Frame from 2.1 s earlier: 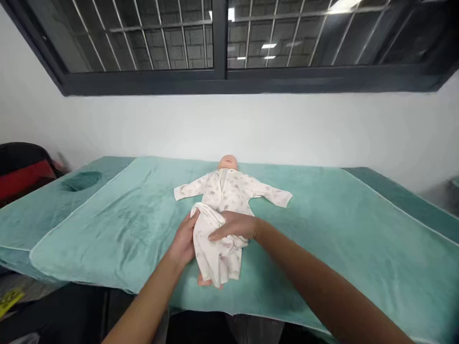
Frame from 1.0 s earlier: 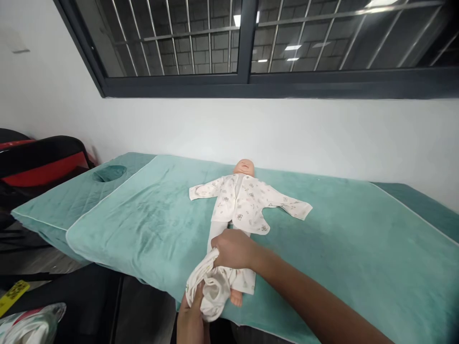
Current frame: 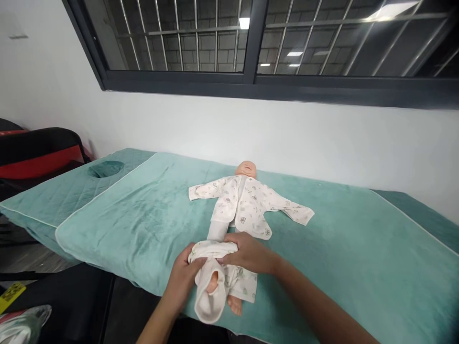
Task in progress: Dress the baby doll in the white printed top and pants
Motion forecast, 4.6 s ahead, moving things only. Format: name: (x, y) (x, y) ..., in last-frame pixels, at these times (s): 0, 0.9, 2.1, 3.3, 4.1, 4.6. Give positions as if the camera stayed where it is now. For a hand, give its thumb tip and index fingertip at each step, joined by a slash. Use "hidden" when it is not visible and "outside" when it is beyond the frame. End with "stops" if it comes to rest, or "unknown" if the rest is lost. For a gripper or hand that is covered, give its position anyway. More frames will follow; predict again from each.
white printed baby pants: (222, 275) (224, 260) (223, 261) (239, 239) (237, 233) (237, 232)
white printed baby top: (244, 203) (242, 192) (255, 189) stops
baby doll: (239, 217) (239, 207) stops
left hand: (208, 256)/(208, 250) (230, 211)/(231, 208) (210, 229)/(211, 224) (226, 192)/(224, 196) (228, 186)/(222, 193) (227, 190)/(228, 188)
right hand: (218, 261)/(222, 256) (241, 213)/(240, 212) (242, 247)/(241, 242) (259, 192)/(262, 196) (253, 184)/(255, 188) (263, 204)/(263, 208)

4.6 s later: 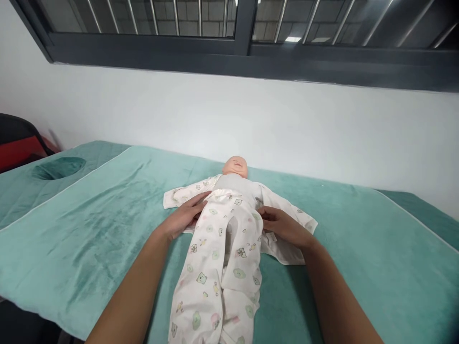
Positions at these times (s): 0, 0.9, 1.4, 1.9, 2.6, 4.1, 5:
white printed baby pants: (221, 261) (220, 259) (221, 259) (224, 261) (224, 264) (222, 264) (223, 250)
right hand: (257, 220)/(257, 223) (254, 222)/(258, 222) (254, 222)/(260, 222) (257, 222)/(263, 219) (253, 215)/(259, 210) (255, 207)/(256, 210) (249, 184)/(253, 189)

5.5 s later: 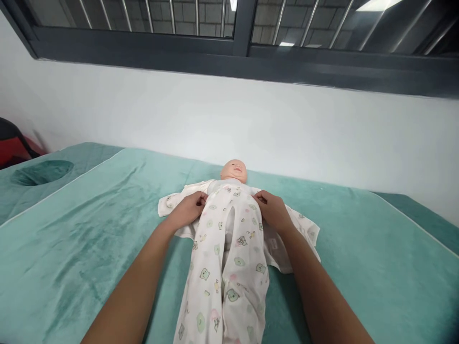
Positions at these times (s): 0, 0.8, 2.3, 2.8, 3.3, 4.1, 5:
white printed baby pants: (226, 258) (224, 262) (219, 261) (220, 260) (219, 256) (216, 258) (215, 267)
right hand: (252, 198)/(256, 206) (250, 212)/(255, 212) (251, 208)/(248, 208) (255, 191)/(253, 189) (235, 181)/(237, 185) (249, 192)/(248, 189) outside

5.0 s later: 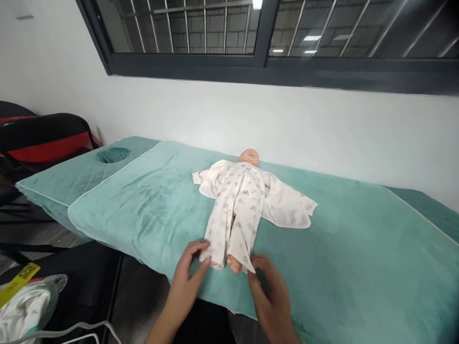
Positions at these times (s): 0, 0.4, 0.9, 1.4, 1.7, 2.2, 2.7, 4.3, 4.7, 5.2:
white printed baby pants: (235, 216) (231, 215) (225, 222) (231, 217) (232, 218) (235, 215) (236, 217) (260, 218) (255, 220) (256, 224)
left hand: (207, 256)/(208, 246) (221, 263)/(224, 262) (209, 274)/(212, 272) (215, 261)/(215, 249) (214, 262)/(215, 254) (216, 258)/(213, 252) (213, 266)/(221, 253) (235, 205)/(240, 196) (233, 205)/(238, 205) (222, 217)/(226, 225)
right hand: (254, 272)/(250, 272) (252, 279)/(245, 276) (249, 301)/(237, 292) (241, 279)/(238, 263) (240, 283)/(233, 266) (235, 273)/(225, 252) (241, 283)/(234, 260) (257, 215)/(251, 205) (255, 212)/(250, 202) (273, 233)/(257, 233)

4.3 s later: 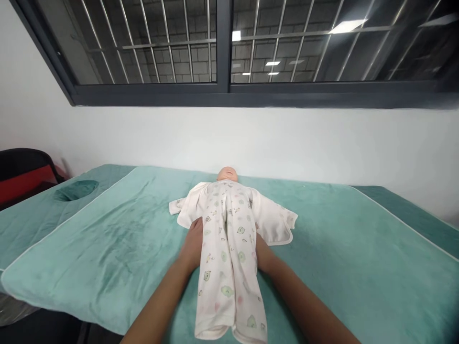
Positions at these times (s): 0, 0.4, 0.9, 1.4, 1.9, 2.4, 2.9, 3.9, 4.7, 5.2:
white printed baby pants: (229, 256) (228, 258) (229, 279) stops
white printed baby top: (231, 204) (231, 204) (231, 204) (231, 210) (228, 207) (228, 209) (231, 205) (229, 214) (230, 222) (226, 224)
left hand: (213, 233)/(218, 221) (211, 233)/(218, 231) (200, 250)/(206, 259) (185, 216)/(178, 214) (177, 214)/(177, 215) (184, 215)/(179, 210) (234, 216)/(242, 214) (197, 253)/(201, 253) (220, 184)/(221, 187) (220, 186)/(219, 189)
right hand: (236, 242)/(230, 231) (233, 239)/(228, 227) (255, 260)/(239, 262) (284, 230)/(288, 226) (267, 196)/(267, 203) (237, 246)/(236, 235) (255, 242)/(251, 238) (255, 259)/(254, 268) (229, 187)/(232, 192) (228, 184)/(226, 188)

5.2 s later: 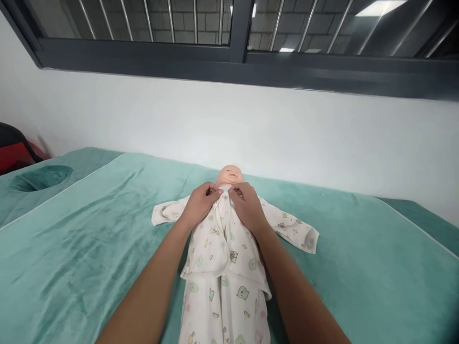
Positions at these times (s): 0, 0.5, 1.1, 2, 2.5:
white printed baby top: (225, 234) (227, 233) (227, 228) stops
left hand: (222, 192)/(220, 195) (230, 205)/(236, 197) (163, 216)/(156, 208) (136, 212)/(141, 209) (164, 217)/(166, 206)
right hand: (233, 190)/(230, 194) (230, 242)/(231, 212) (311, 241)/(316, 248) (311, 215)/(311, 216) (283, 223)/(279, 215)

